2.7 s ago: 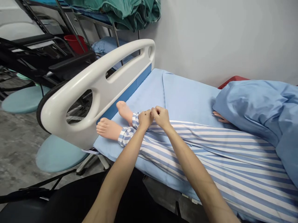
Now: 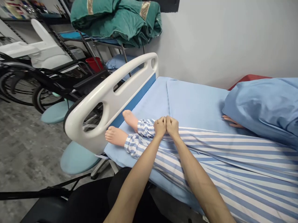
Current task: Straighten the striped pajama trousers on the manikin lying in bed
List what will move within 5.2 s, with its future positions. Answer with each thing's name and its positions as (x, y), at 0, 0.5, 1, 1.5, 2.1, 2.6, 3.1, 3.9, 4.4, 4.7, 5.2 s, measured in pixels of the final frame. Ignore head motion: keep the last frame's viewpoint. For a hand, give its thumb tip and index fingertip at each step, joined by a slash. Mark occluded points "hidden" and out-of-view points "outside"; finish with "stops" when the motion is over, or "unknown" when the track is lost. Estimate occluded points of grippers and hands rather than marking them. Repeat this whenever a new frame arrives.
blue and white striped pajama trousers: (214, 161) (205, 161) (213, 163) (211, 163) (212, 163) (211, 164) (213, 164) (220, 166) (211, 164) (210, 163) (216, 166)
left hand: (164, 118)/(166, 124) (165, 119)/(166, 123) (164, 119)/(166, 123) (166, 120)/(166, 126) (169, 112)/(170, 120) (169, 118)/(170, 125) (170, 120)/(169, 125) (183, 109)/(182, 118) (179, 119)/(179, 127) (181, 119)/(180, 127) (182, 119)/(180, 127)
right hand: (167, 116)/(167, 124) (166, 117)/(167, 125) (166, 117)/(166, 125) (170, 118)/(169, 126) (175, 115)/(174, 124) (173, 116)/(172, 124) (179, 113)/(181, 123) (185, 116)/(183, 124) (184, 116)/(184, 124) (192, 108)/(193, 119) (191, 118)/(190, 127)

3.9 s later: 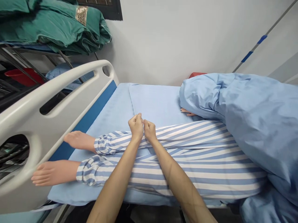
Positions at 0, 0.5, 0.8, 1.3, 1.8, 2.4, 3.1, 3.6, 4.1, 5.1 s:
blue and white striped pajama trousers: (179, 158) (174, 159) (171, 159) (179, 158) (182, 157) (174, 158) (180, 157) (182, 159) (175, 158) (177, 161)
left hand: (140, 115)/(139, 123) (141, 124)/(142, 132) (142, 124)/(142, 133) (144, 124)/(143, 133) (148, 112)/(148, 121) (150, 120)/(152, 128) (152, 122)/(153, 129) (162, 111)/(165, 120) unknown
right hand: (145, 120)/(146, 128) (144, 120)/(146, 129) (146, 112)/(150, 122) (151, 120)/(152, 129) (154, 118)/(154, 127) (153, 118)/(154, 126) (165, 118)/(166, 127) (169, 116)/(169, 124) (168, 116)/(169, 123) (173, 117)/(173, 125)

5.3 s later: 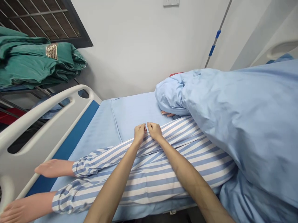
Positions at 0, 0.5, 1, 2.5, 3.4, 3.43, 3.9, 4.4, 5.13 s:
blue and white striped pajama trousers: (156, 165) (153, 165) (149, 167) (155, 161) (151, 165) (151, 165) (157, 162) (162, 160) (159, 163)
left hand: (144, 123)/(145, 130) (150, 126)/(153, 131) (149, 127)/(152, 133) (152, 115)/(153, 123) (159, 123)/(156, 130) (159, 123)/(156, 130) (160, 124)/(158, 130) (163, 113)/(168, 120) (166, 116)/(171, 121)
right hand: (147, 122)/(149, 130) (151, 120)/(153, 128) (149, 114)/(154, 122) (157, 116)/(159, 125) (161, 111)/(164, 119) (162, 112)/(165, 120) (164, 113)/(166, 120) unknown

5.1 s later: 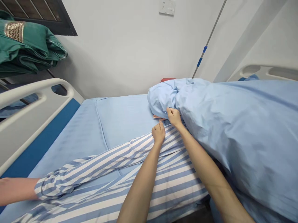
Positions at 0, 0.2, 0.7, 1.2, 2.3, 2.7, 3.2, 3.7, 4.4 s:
blue and white striped pajama trousers: (151, 173) (150, 172) (150, 170) (151, 164) (132, 177) (136, 175) (130, 179) (132, 181) (143, 170)
left hand: (160, 121)/(163, 127) (160, 122)/(164, 127) (118, 138)/(119, 147) unknown
right hand: (167, 108)/(168, 116) (171, 115)/(170, 122) (170, 118)/(169, 123) (171, 119)/(171, 125) (67, 162)/(74, 169) (70, 159)/(74, 168) (67, 157)/(75, 164) (63, 157)/(74, 163) (72, 155)/(82, 163)

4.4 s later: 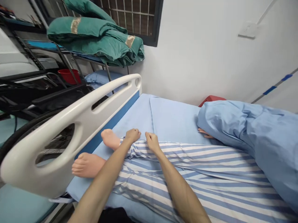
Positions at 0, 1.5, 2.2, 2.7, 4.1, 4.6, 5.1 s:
blue and white striped pajama trousers: (193, 177) (195, 183) (194, 180) (198, 179) (198, 182) (201, 184) (194, 183)
left hand: (139, 133)/(138, 135) (146, 138)/(147, 144) (148, 138)/(147, 145) (157, 131)/(159, 139) (159, 137)/(158, 143) (167, 133)/(169, 139) (166, 136)/(166, 140)
right hand: (145, 133)/(147, 141) (154, 123)/(159, 133) (157, 134)/(157, 143) (163, 133)/(161, 140) (172, 134)/(173, 142) (170, 135)/(170, 143) (180, 129)/(180, 140)

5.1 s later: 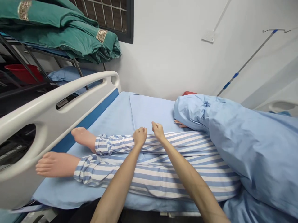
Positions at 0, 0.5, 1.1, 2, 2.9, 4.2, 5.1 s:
blue and white striped pajama trousers: (165, 162) (167, 162) (174, 161) (154, 160) (161, 161) (157, 161) (168, 162)
left hand: (143, 129)/(144, 132) (144, 129)/(144, 133) (149, 124)/(149, 130) (152, 128)/(153, 132) (157, 127)/(157, 132) (163, 126)/(164, 133) (177, 119)/(176, 126)
right hand: (152, 119)/(154, 129) (152, 126)/(153, 134) (150, 128)/(149, 134) (159, 117)/(162, 125) (166, 123)/(164, 130) (173, 121)/(172, 128) (176, 123)/(173, 130)

